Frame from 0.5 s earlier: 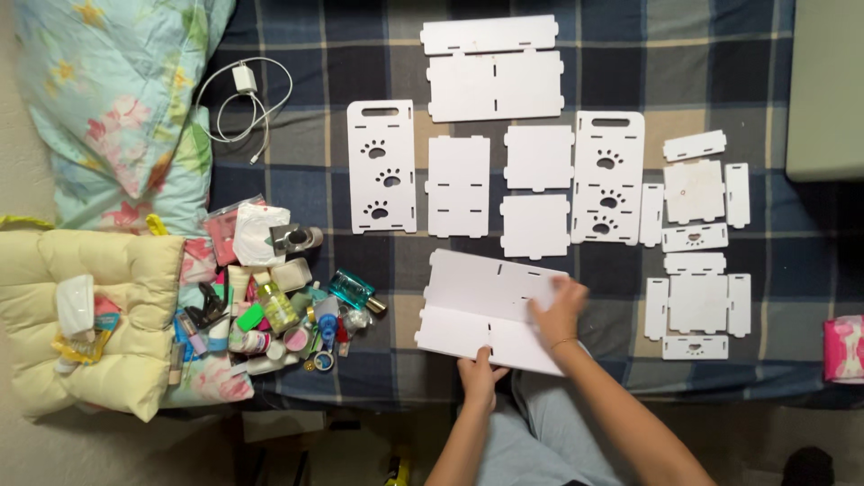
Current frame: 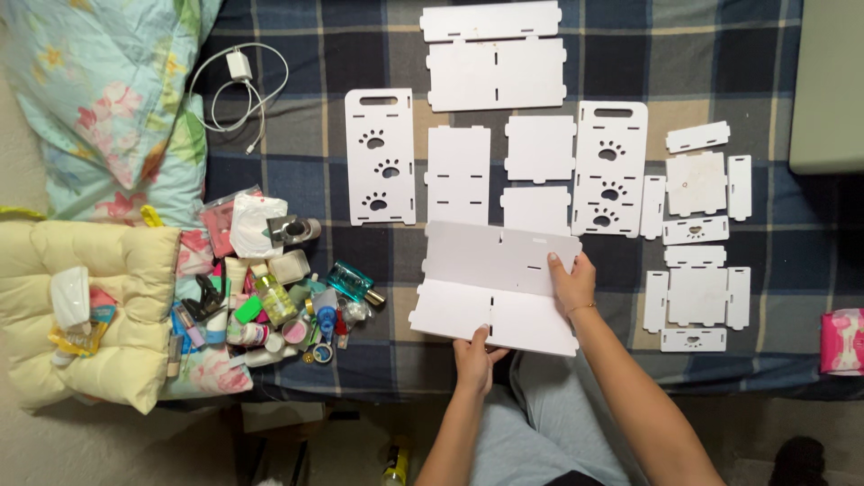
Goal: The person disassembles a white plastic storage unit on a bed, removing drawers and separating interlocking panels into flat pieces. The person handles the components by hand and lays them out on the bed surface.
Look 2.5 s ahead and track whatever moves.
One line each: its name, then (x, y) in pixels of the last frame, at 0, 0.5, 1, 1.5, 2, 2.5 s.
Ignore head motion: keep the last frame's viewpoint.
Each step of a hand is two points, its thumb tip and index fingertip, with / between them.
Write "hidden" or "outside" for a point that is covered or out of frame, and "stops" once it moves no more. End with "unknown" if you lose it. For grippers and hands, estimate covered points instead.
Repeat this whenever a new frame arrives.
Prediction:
white tabbed shelf panel with center slots: (493, 319) (491, 314) (488, 308) (489, 302) (483, 309) (472, 318)
white slotted back panel with rounded corners: (501, 259) (508, 252) (513, 240) (508, 246) (522, 261) (608, 268)
left hand: (484, 327)/(488, 321) (482, 325)/(487, 322) (476, 320)/(483, 317) (478, 308)/(483, 309) (493, 328)/(486, 338) (454, 317)/(439, 297)
right hand: (552, 256)/(557, 251) (560, 252)/(568, 247) (570, 248)/(576, 242) (566, 269)/(572, 262) (523, 248)/(544, 235) (622, 237)/(625, 229)

